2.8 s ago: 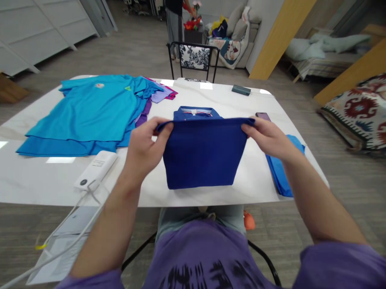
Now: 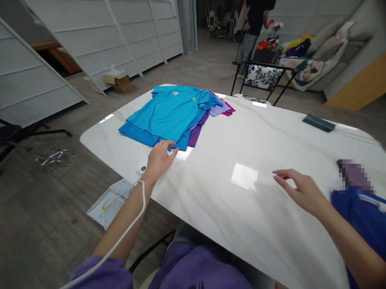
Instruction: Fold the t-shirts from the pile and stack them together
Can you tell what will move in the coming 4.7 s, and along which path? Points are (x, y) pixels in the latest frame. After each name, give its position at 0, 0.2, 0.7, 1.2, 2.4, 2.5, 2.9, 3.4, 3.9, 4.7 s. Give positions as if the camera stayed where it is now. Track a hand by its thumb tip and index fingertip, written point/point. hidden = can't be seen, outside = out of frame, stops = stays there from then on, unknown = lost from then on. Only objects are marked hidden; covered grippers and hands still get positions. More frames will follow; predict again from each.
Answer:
turquoise t-shirt with white back print: (171, 112) (171, 112) (167, 113) (167, 113) (249, 182) (246, 183) (242, 188) (225, 178) (267, 194) (256, 193)
left hand: (177, 149)/(176, 145) (175, 142)/(175, 138) (172, 136)/(174, 138) (175, 134)/(178, 135) (217, 200)/(221, 185) (199, 199)/(202, 184) (184, 202)/(178, 201) (187, 200)/(183, 200) (246, 251)/(247, 242) (229, 219)/(237, 202)
right hand: (276, 179)/(273, 175) (227, 141)/(227, 142) (205, 104)/(206, 101) (219, 86)/(222, 88) (280, 213)/(283, 190) (279, 220)/(284, 197) (213, 143)/(215, 139) (198, 121)/(202, 121) (277, 126)/(280, 122) (291, 143)/(300, 141)

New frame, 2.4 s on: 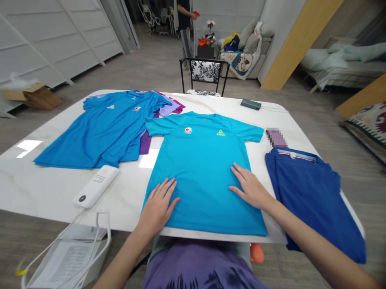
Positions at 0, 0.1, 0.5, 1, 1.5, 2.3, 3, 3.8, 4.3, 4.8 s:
turquoise t-shirt with white back print: (204, 170) (202, 171) (203, 177) (190, 175) (218, 175) (213, 178) (207, 170) (197, 170) (199, 174) (198, 175)
left hand: (178, 198)/(179, 182) (159, 205)/(160, 189) (142, 215)/(138, 216) (141, 213)/(138, 213) (199, 234)/(198, 226) (190, 211)/(194, 192) (246, 238)/(250, 235) (174, 225)/(177, 212) (180, 237)/(189, 213) (166, 235)/(181, 218)
right hand: (232, 186)/(231, 167) (232, 193)/(231, 173) (162, 144)/(164, 140) (147, 125)/(151, 124) (217, 113)/(220, 110) (233, 125)/(240, 122) (259, 137)/(262, 135) (196, 114)/(201, 111) (196, 136)/(198, 130) (185, 154)/(186, 148)

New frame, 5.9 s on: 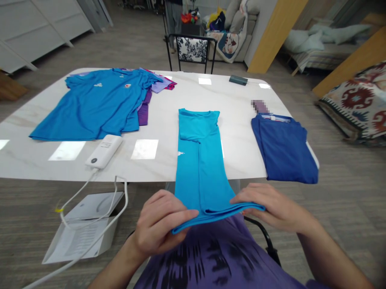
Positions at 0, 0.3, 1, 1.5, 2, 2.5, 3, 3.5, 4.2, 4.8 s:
turquoise t-shirt with white back print: (201, 165) (203, 132) (200, 141) (198, 140) (245, 84) (288, 143) (281, 151) (294, 147) stops
blue t-shirt with white chest logo: (96, 103) (96, 103) (96, 103) (96, 103) (96, 103) (96, 103) (96, 103) (96, 103) (101, 108) (83, 93)
left hand: (186, 219)/(199, 210) (184, 95)/(183, 96) (197, 126)/(195, 119) (190, 115)/(184, 113) (267, 79)/(244, 53) (301, 111)/(288, 101) (290, 173)/(289, 147) (171, 124)/(166, 117) (115, 129)/(118, 129) (118, 114)/(122, 111)
right hand: (241, 208)/(228, 200) (223, 99)/(220, 102) (204, 125)/(206, 116) (207, 119)/(211, 116) (315, 78)/(306, 77) (323, 122)/(333, 115) (290, 139)/(290, 135) (242, 126)/(239, 123) (147, 89)/(148, 84) unknown

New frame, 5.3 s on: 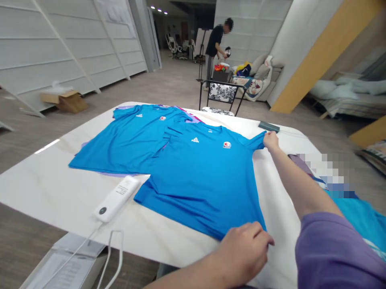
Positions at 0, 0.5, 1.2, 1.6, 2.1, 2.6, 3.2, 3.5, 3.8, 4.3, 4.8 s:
blue t-shirt with white chest logo: (205, 177) (224, 187) (225, 197) (221, 196) (219, 195) (227, 202) (202, 190) (211, 194) (240, 194) (243, 198) (228, 196)
left hand: (270, 254)/(274, 247) (197, 208)/(198, 191) (166, 262)/(168, 239) (195, 150)/(194, 146) (202, 142)/(196, 134) (179, 193)/(169, 186) (160, 237)/(157, 239) (172, 239)/(170, 247) (229, 266)/(231, 271) (236, 241)/(236, 214) (221, 244)/(224, 215)
right hand: (266, 133)/(265, 135) (273, 210)/(270, 195) (298, 288)/(290, 256) (272, 160)/(269, 158) (259, 157)/(264, 150) (205, 149)/(207, 148) (176, 136)/(178, 139) (194, 122)/(196, 126) (241, 128)/(241, 133) (231, 140)/(230, 137) (217, 129)/(219, 128)

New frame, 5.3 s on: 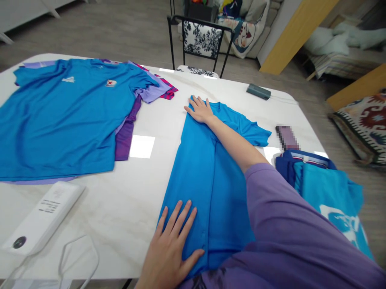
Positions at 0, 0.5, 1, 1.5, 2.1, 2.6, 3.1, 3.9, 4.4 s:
blue t-shirt with white chest logo: (211, 178) (208, 175) (207, 177) (200, 184) (194, 182) (192, 183) (192, 172) (190, 181) (195, 186)
left hand: (197, 243)/(198, 210) (236, 259)/(237, 233) (264, 273)/(266, 264) outside (165, 254)/(166, 236) (179, 156)/(179, 152) (197, 108)/(194, 106) (196, 124)/(194, 118) (170, 237)/(159, 234)
right hand: (184, 107)/(188, 100) (254, 125)/(261, 120) (263, 130)/(266, 123) (237, 94)/(241, 87) (209, 112)/(212, 109) (220, 103)/(222, 105) (227, 108)/(229, 105) (217, 151)/(220, 148) (206, 269)/(212, 249)

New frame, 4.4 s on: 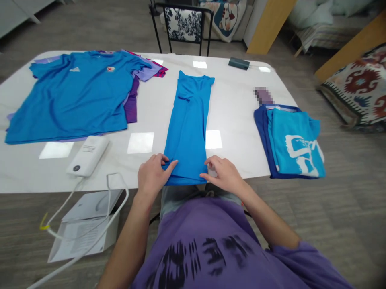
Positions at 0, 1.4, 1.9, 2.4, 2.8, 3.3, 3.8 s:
blue t-shirt with white chest logo: (189, 128) (191, 140) (198, 140) (195, 126) (195, 127) (201, 112) outside
left hand: (176, 160)/(168, 163) (174, 195)/(188, 189) (184, 136)/(185, 132) (192, 106)/(189, 96) (181, 98)/(171, 100) (192, 79)/(183, 77) outside
right hand: (202, 173)/(206, 165) (214, 191)/(202, 188) (232, 137)/(225, 137) (200, 104)/(202, 95) (207, 102)/(217, 102) (220, 85)/(224, 85) outside

